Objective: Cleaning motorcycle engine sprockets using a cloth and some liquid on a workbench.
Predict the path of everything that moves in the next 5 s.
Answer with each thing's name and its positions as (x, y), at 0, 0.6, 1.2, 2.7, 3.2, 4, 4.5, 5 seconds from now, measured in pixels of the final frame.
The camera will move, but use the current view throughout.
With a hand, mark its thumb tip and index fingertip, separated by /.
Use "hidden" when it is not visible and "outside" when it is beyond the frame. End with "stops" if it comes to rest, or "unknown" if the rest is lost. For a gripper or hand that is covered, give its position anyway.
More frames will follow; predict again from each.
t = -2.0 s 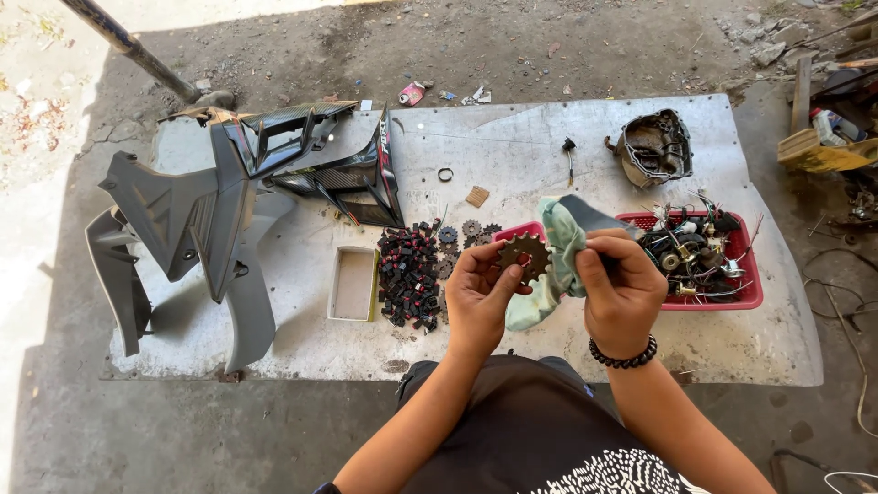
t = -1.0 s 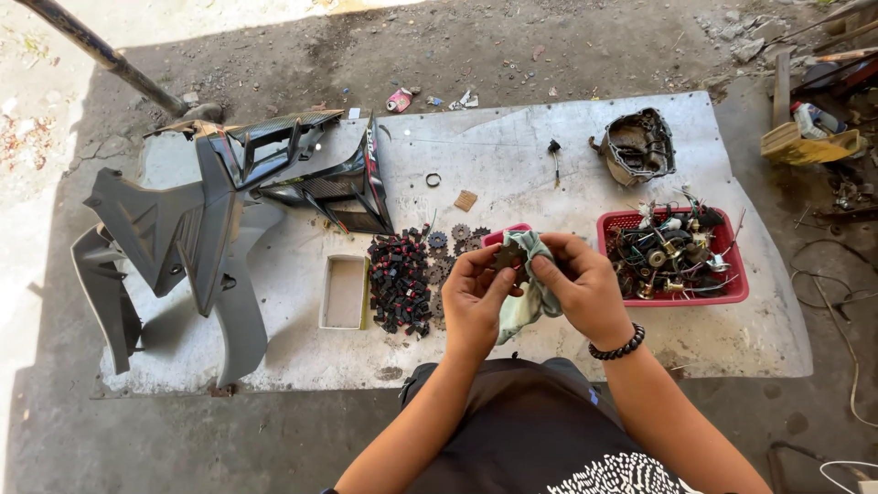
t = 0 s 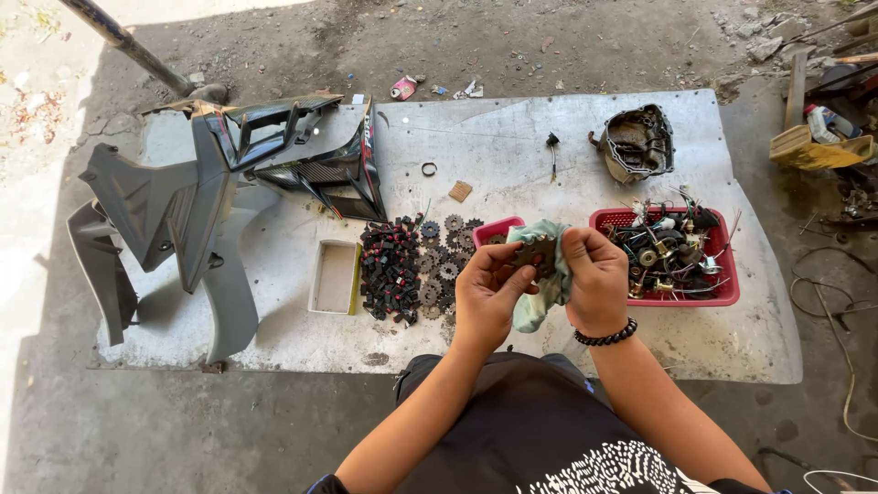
dark metal sprocket: (535, 259) (500, 257) (488, 249) (523, 254) (501, 253) (497, 246) (515, 236) (520, 246)
light green cloth: (545, 277) (512, 270) (503, 264) (553, 270) (519, 281) (515, 266) (526, 265) (557, 262)
left hand: (531, 269)/(521, 246) (492, 268)/(484, 246) (485, 259)/(480, 236) (514, 249)/(517, 236) (510, 259)/(509, 255) (496, 248)/(502, 241) (518, 245)/(499, 219) (522, 246)/(517, 221)
right hand: (574, 227)/(563, 249) (546, 218)/(518, 228) (528, 215)/(521, 251) (591, 215)/(580, 237) (526, 237)/(529, 254) (521, 225)/(525, 238) (520, 232)/(521, 225) (610, 194)/(564, 225)

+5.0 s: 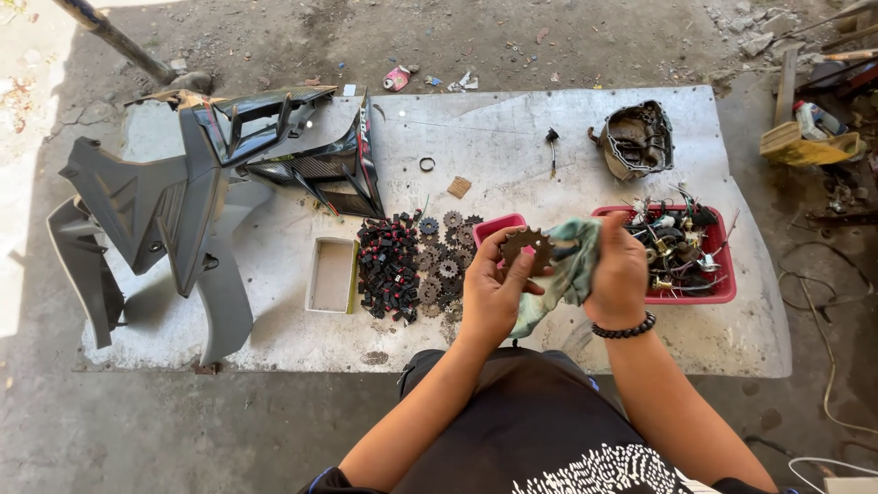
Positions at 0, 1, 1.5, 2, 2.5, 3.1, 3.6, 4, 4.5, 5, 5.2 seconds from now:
dark metal sprocket: (525, 252) (496, 262) (487, 254) (508, 253) (529, 252) (522, 253) (489, 264) (482, 263) (483, 261) (515, 259) (526, 256)
light green cloth: (565, 270) (509, 287) (502, 277) (530, 265) (550, 272) (548, 268) (502, 289) (503, 269) (503, 284) (533, 294) (540, 291)
left hand: (528, 253)/(521, 226) (495, 263)/(494, 248) (484, 257)/(486, 244) (508, 258)/(509, 246) (533, 256)/(534, 245) (518, 257)/(522, 251) (492, 275)/(495, 267) (469, 270)/(478, 262) (475, 266)/(486, 262) (503, 257)/(516, 252) (520, 261)/(522, 250)
right hand: (620, 202)/(573, 233) (505, 246)/(503, 250) (512, 238)/(526, 234) (528, 239)/(534, 238) (542, 247)/(550, 236) (564, 227)/(571, 228) (522, 231)/(518, 246) (525, 227)/(537, 235) (482, 261)/(486, 256) (525, 252)/(536, 260) (543, 243)/(542, 257)

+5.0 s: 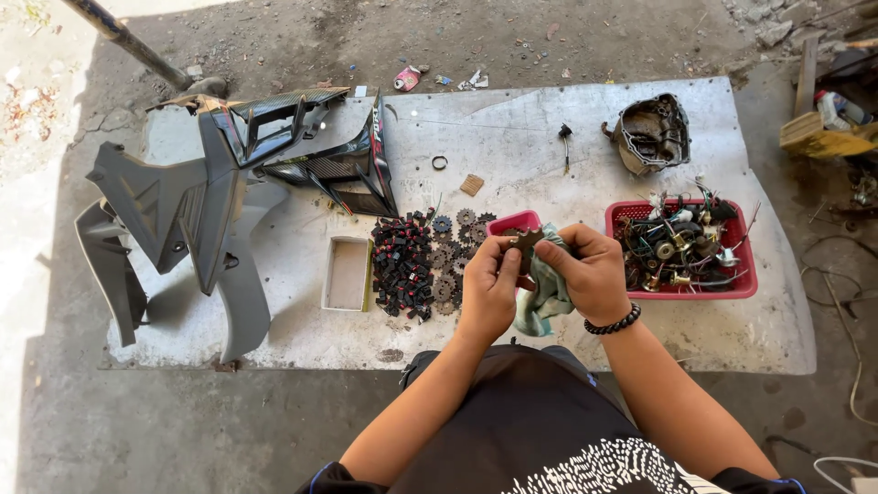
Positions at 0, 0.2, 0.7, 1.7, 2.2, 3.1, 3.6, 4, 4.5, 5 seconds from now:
dark metal sprocket: (527, 251) (538, 248) (530, 248) (491, 246) (493, 245) (524, 251) (515, 253) (504, 250) (476, 252) (501, 239)
light green cloth: (545, 285) (552, 283) (553, 264) (510, 274) (511, 275) (543, 285) (548, 282) (530, 273) (502, 277) (527, 260)
left hand: (515, 249)/(527, 244) (532, 253)/(534, 242) (538, 253)/(532, 235) (502, 257)/(496, 232) (500, 256)/(489, 226) (535, 257)/(518, 233) (525, 253)/(522, 232) (504, 246)/(501, 230) (488, 254)/(485, 232) (499, 247)/(490, 217)
right hand: (537, 244)/(548, 252) (554, 235)/(554, 248) (542, 243)/(546, 231) (511, 237)/(509, 235) (509, 241)/(510, 232) (540, 237)/(541, 239) (533, 240)/(532, 245) (530, 227)/(545, 243) (498, 246)/(494, 242) (536, 226)/(529, 228)

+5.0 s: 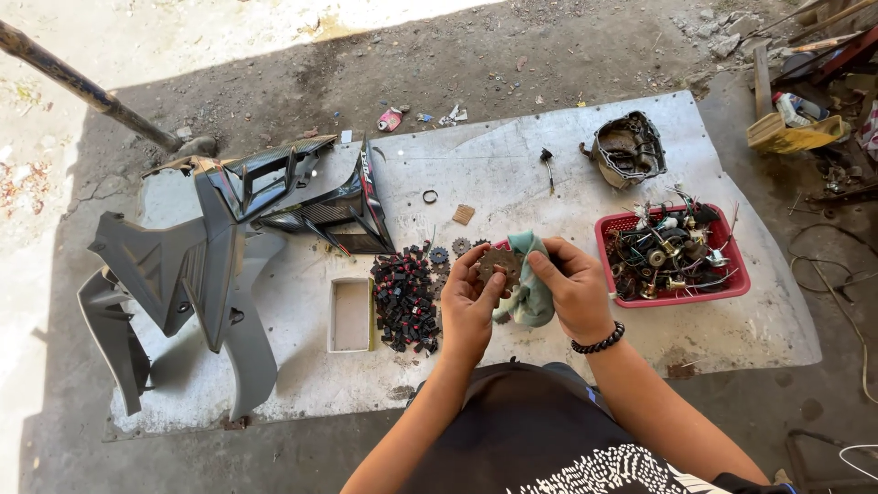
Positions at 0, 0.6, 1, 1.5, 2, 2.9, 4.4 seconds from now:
dark metal sprocket: (501, 268) (526, 262) (520, 262) (503, 269) (503, 273) (513, 271) (506, 268)
light green cloth: (530, 285) (563, 263) (555, 280) (526, 289) (532, 282) (537, 294) (533, 274)
left hand: (500, 275)/(488, 247) (516, 258)/(516, 244) (521, 265)/(518, 255) (507, 269)/(506, 262) (502, 273)/(504, 267) (516, 273)/(519, 265) (502, 272)/(494, 260)
right hand: (533, 252)/(527, 254) (583, 223)/(577, 237) (538, 256)/(552, 265) (517, 256)/(519, 260) (553, 230)/(543, 253) (524, 256)/(517, 258) (543, 232)/(538, 244)

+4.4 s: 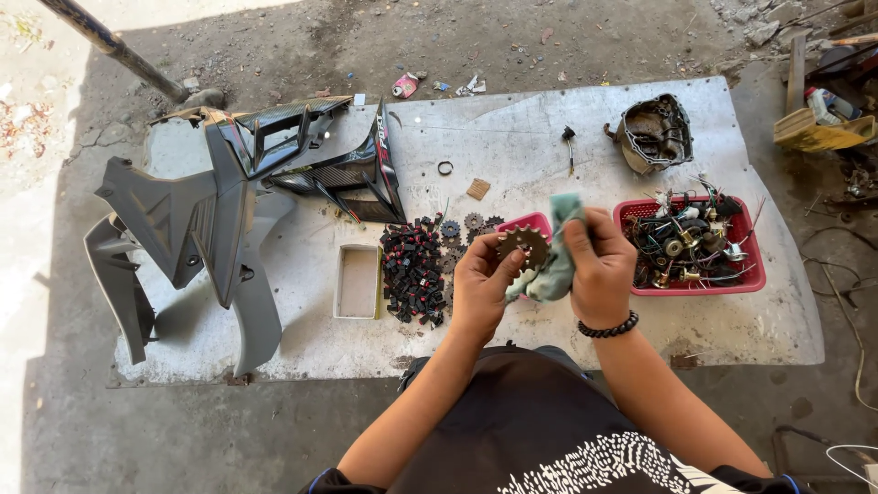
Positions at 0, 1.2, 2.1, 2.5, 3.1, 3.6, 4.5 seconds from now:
dark metal sprocket: (524, 250) (589, 229) (547, 227) (536, 233) (546, 232) (530, 244) (513, 247)
light green cloth: (554, 258) (610, 254) (595, 212) (563, 252) (566, 266) (554, 258) (537, 290)
left hand: (520, 254)/(512, 240) (594, 232)/(576, 218) (561, 228)/(555, 214) (534, 231)/(537, 221) (539, 237)/(538, 222) (529, 244)/(533, 243) (515, 244)/(518, 244)
right hand: (569, 215)/(563, 227) (610, 215)/(623, 225) (568, 231)/(568, 218) (548, 241)/(549, 237) (564, 219)/(567, 216) (530, 233)/(541, 228) (524, 239)/(524, 242)

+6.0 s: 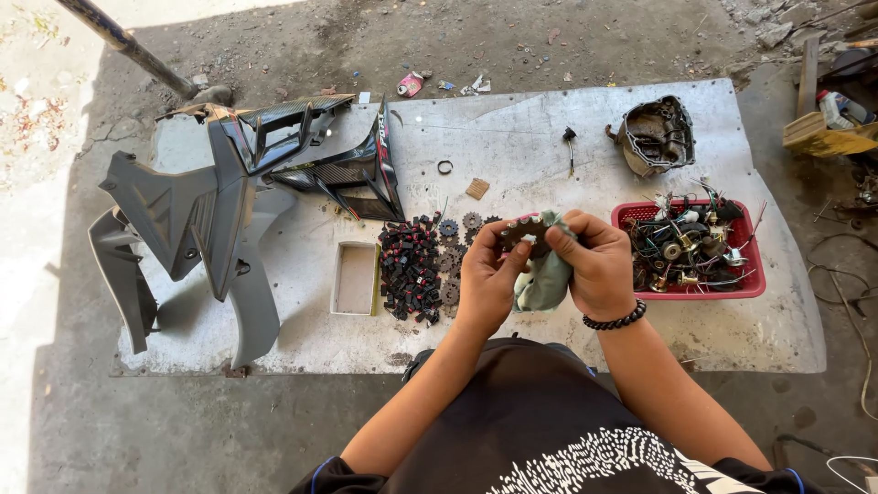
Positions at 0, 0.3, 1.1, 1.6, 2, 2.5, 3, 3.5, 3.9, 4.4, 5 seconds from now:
dark metal sprocket: (527, 239) (525, 238) (516, 243) (511, 240) (503, 249) (509, 238) (539, 239) (544, 241) (552, 246) (548, 249) (530, 239)
light green cloth: (546, 272) (551, 258) (536, 276) (537, 267) (536, 278) (522, 284) (553, 282) (569, 271) (570, 268) (566, 275) (560, 264)
left hand: (528, 241)/(524, 225) (518, 239)/(518, 221) (521, 244)/(515, 222) (522, 240)/(517, 228) (521, 257)/(513, 241) (519, 243)/(510, 230) (540, 243)/(538, 231) (550, 240)/(548, 230) (555, 247)/(549, 233) (546, 250)/(540, 234) (529, 238)/(525, 224)
right hand: (541, 229)/(553, 242) (573, 212)/(555, 219) (528, 233)/(532, 233) (522, 233)/(527, 231) (519, 246)/(533, 255) (519, 234)/(533, 253) (547, 228)/(546, 236) (560, 231)/(553, 225) (584, 217)/(583, 233) (595, 208)/(586, 225) (616, 200)/(569, 208)

